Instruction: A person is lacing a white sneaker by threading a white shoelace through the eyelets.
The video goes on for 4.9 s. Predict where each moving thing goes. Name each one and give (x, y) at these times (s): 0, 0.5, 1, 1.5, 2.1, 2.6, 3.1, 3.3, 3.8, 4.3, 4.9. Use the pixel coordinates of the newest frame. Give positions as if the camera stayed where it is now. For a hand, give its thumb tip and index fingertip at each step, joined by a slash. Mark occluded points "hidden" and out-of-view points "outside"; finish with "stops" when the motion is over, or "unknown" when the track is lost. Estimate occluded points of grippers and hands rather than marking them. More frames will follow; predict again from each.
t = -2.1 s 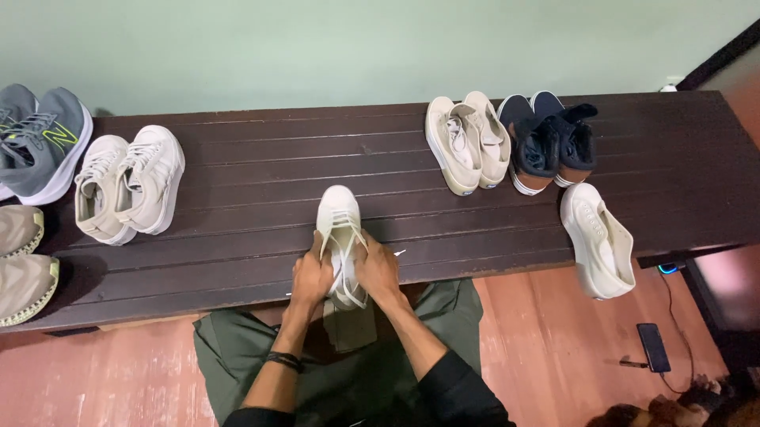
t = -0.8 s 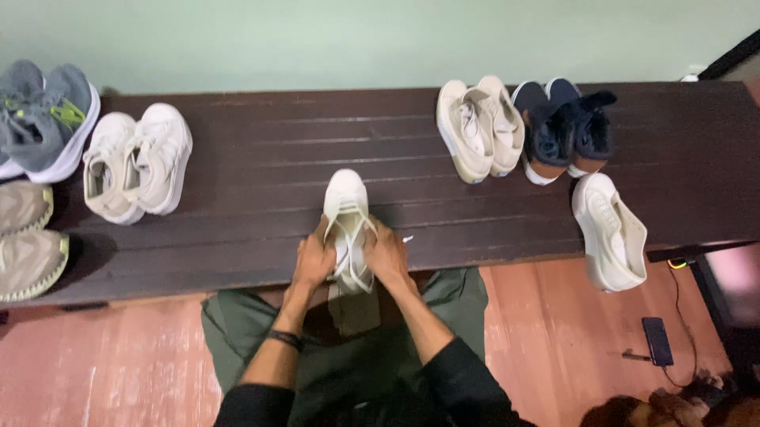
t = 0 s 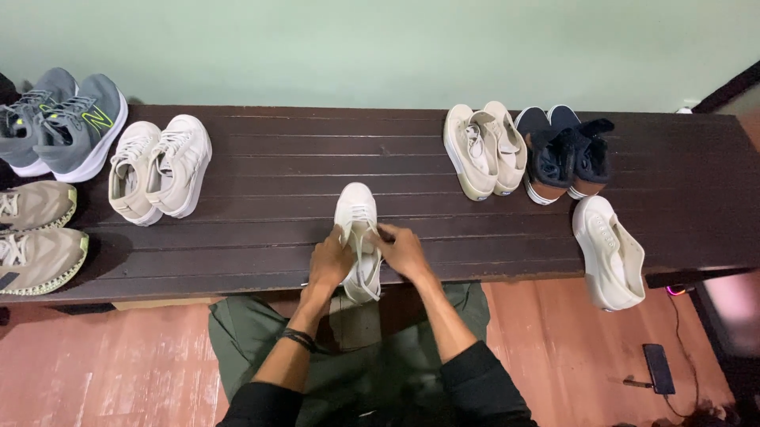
white shoelace: (360, 218) (358, 224) (357, 215) (363, 244) (363, 215) (354, 222) (350, 218) (334, 211) (345, 219) (324, 216) (336, 223)
left hand: (348, 246)/(338, 227) (346, 251)/(336, 230) (350, 250)/(337, 227) (353, 251)/(338, 228) (352, 253)/(338, 227) (355, 250)/(345, 229) (342, 221)/(342, 223) (308, 200)/(307, 202) (346, 227)/(343, 226) (305, 210)/(302, 208) (348, 228)/(346, 227)
right hand: (368, 238)/(372, 231) (360, 220)/(354, 214) (358, 201)/(355, 203) (351, 220)/(341, 214) (364, 196)/(364, 194) (365, 223)/(377, 215) (364, 231)/(370, 236) (374, 236)/(372, 247) (371, 241)/(378, 254) stops

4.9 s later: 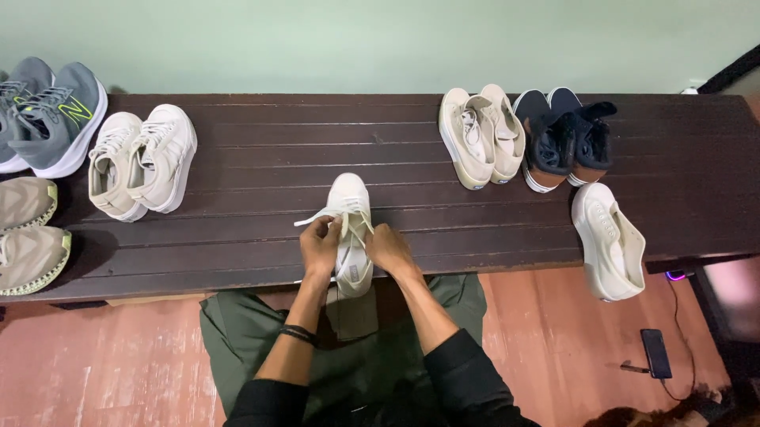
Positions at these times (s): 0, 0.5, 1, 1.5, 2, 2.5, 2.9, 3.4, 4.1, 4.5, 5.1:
white shoelace: (327, 215) (302, 207) (285, 215) (312, 220) (296, 223) (341, 212) (345, 210) (358, 205) (365, 200) stops
left hand: (339, 220)/(337, 219) (277, 201)/(276, 201) (246, 200)/(249, 203) (321, 226)/(316, 213) (342, 236)/(337, 207) (337, 235)/(328, 216) (338, 233)/(327, 213) (339, 235)/(326, 213) stops
right hand: (364, 233)/(372, 245) (363, 235)/(369, 249) (363, 235)/(369, 251) (367, 235)/(369, 247) (360, 237)/(367, 241) (369, 210)/(366, 211) (360, 218)/(363, 214) (371, 210)/(375, 210) (374, 206)/(376, 205) (391, 192)/(389, 193) (374, 199)/(378, 202)

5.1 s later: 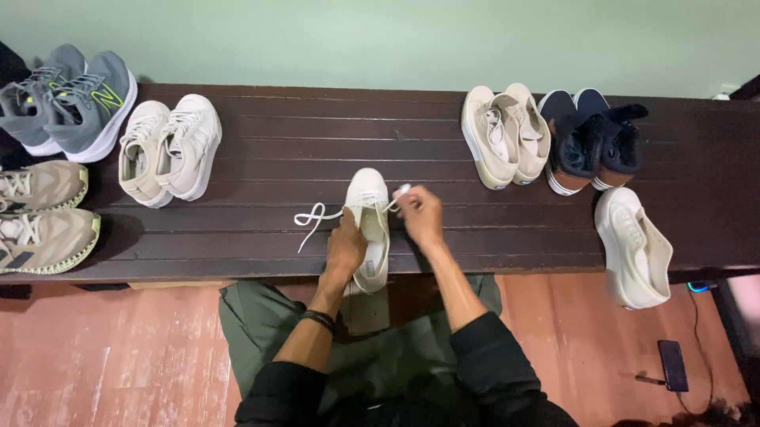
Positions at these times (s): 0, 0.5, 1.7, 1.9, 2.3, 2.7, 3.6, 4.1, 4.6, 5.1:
white shoelace: (389, 202) (402, 204) (371, 204) (371, 204) (371, 204) (371, 204) (366, 226) (368, 218) (372, 241) (372, 242)
left hand: (358, 235)/(344, 210) (358, 234)/(344, 211) (354, 230)/(351, 212) (354, 228)/(349, 211) (354, 231)/(349, 211) (362, 231)/(358, 203) (364, 260)/(354, 279) (346, 254)/(347, 274) (370, 254)/(391, 265) (378, 272)/(371, 304)
right hand: (396, 195)/(400, 198) (432, 178)/(432, 185) (386, 227)/(391, 210) (388, 226)/(392, 209) (387, 230)/(392, 211) (388, 226)/(393, 210) (381, 216)/(388, 203) (392, 210)/(390, 216) (359, 292)/(372, 310) (381, 250)/(369, 266)

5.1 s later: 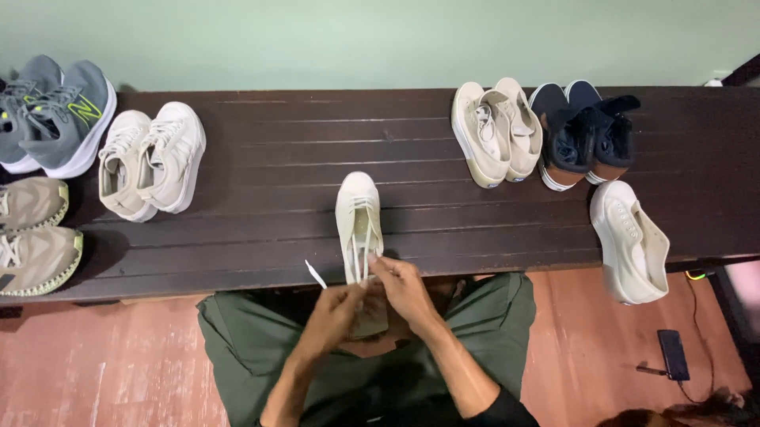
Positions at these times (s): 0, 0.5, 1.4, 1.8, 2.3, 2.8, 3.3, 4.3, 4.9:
white shoelace: (360, 249) (369, 225) (361, 219) (329, 216) (361, 211) stops
left hand: (366, 280)/(360, 313) (279, 257)/(293, 267) (279, 194)/(290, 210) (232, 206)/(245, 205) (358, 244)/(346, 201) (346, 237)/(341, 211) (354, 234)/(348, 204) (362, 231)/(371, 227) (352, 234)/(372, 223)
right hand: (369, 257)/(357, 274) (437, 217)/(426, 233) (414, 198)/(416, 190) (369, 238)/(381, 219) (367, 233)/(376, 214) (379, 229)/(378, 214) stops

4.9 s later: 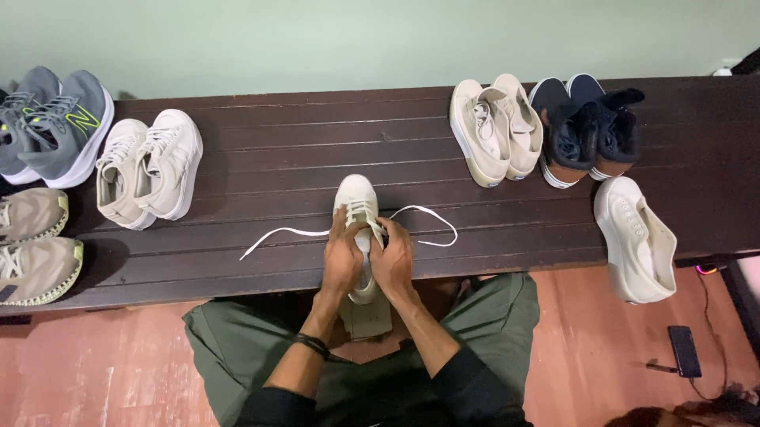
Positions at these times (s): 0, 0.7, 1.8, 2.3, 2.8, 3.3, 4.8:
white shoelace: (359, 213) (359, 213) (359, 213) (359, 213) (360, 214) (365, 213) (356, 229)
left hand: (350, 237)/(369, 226) (353, 240)/(369, 224) (357, 238)/(369, 222) (359, 237)/(366, 225) (366, 227)/(367, 219) (367, 235)/(368, 231) (367, 237)/(370, 221)
right hand: (375, 238)/(376, 219) (376, 239)/(377, 220) (375, 239)/(377, 221) (365, 235)/(375, 221) (369, 215)/(370, 217) stops

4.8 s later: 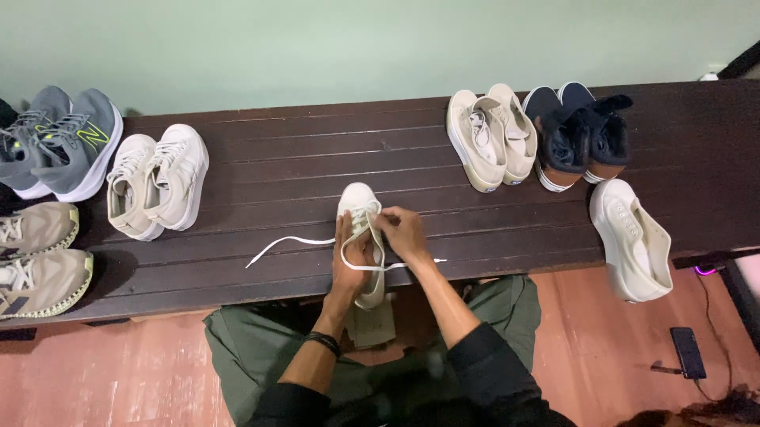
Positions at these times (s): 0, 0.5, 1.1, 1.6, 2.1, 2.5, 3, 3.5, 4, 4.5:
white shoelace: (359, 234) (371, 216) (374, 220) (383, 213) (388, 209) (380, 211) (390, 210) (398, 215) (374, 218) (367, 218)
left hand: (370, 242)/(372, 226) (369, 237)/(354, 213) (370, 241)/(373, 233) (370, 241)/(372, 232) (369, 241)/(372, 228) (369, 240)/(372, 232) (370, 239)/(373, 231) (369, 240)/(372, 232) (356, 245)/(341, 223) (371, 250)/(359, 250)
right hand: (373, 215)/(376, 216) (377, 217)/(383, 214) (373, 220)/(379, 213) (399, 198)/(401, 200) (409, 193)/(408, 194) (370, 219)/(375, 213) (408, 196)/(407, 197) (428, 195)/(427, 194) (371, 228)/(374, 215) (377, 235)/(380, 212)

